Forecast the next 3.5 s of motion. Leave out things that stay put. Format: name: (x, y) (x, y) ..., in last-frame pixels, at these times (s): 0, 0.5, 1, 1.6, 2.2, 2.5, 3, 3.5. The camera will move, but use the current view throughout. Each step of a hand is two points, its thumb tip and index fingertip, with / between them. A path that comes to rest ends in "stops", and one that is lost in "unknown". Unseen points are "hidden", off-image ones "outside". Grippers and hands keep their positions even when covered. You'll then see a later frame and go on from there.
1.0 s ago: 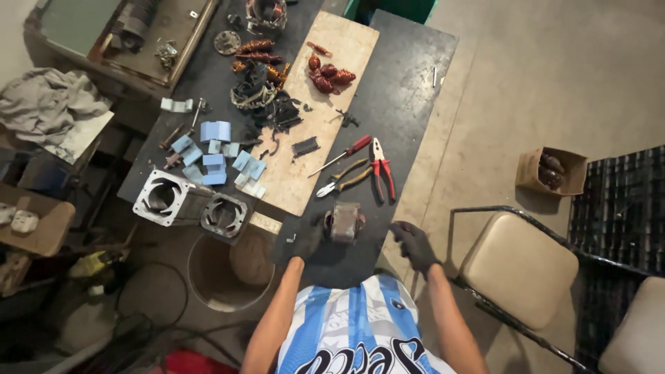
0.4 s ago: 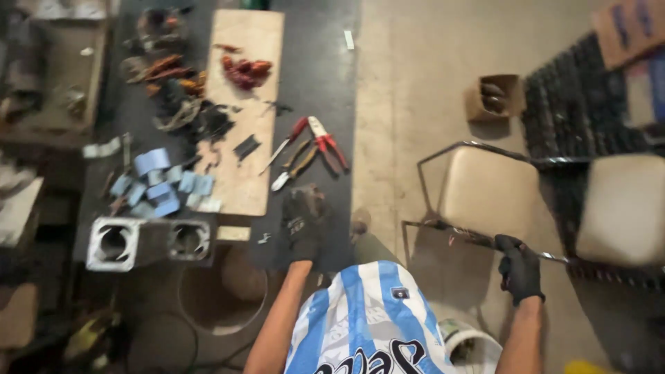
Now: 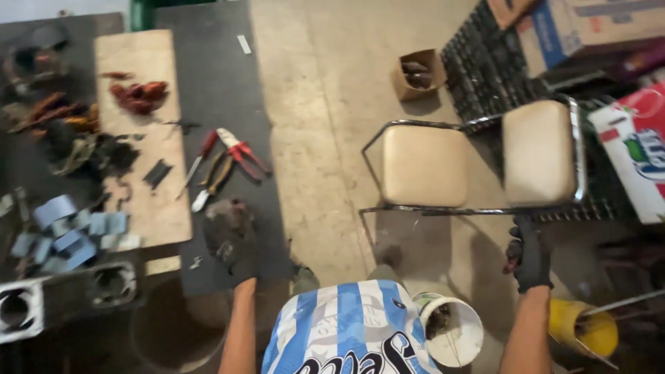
reddish copper wire bundle: (511, 260) (509, 230) (533, 243) (481, 253) (515, 242) (546, 214) (541, 232) (509, 248)
left hand: (274, 220)/(261, 204) (531, 238)/(509, 217) (540, 232)/(531, 226) (480, 254)/(477, 257) (512, 241)/(509, 251) (545, 235)/(545, 229) (536, 240)/(533, 242) (513, 254)/(517, 250)
right hand: (519, 219)/(515, 228) (544, 208)/(522, 198) (516, 253)/(529, 213) (494, 252)/(486, 278) (532, 251)/(512, 250) (571, 230)/(556, 214) (552, 236)/(564, 258) (530, 261)/(515, 260)

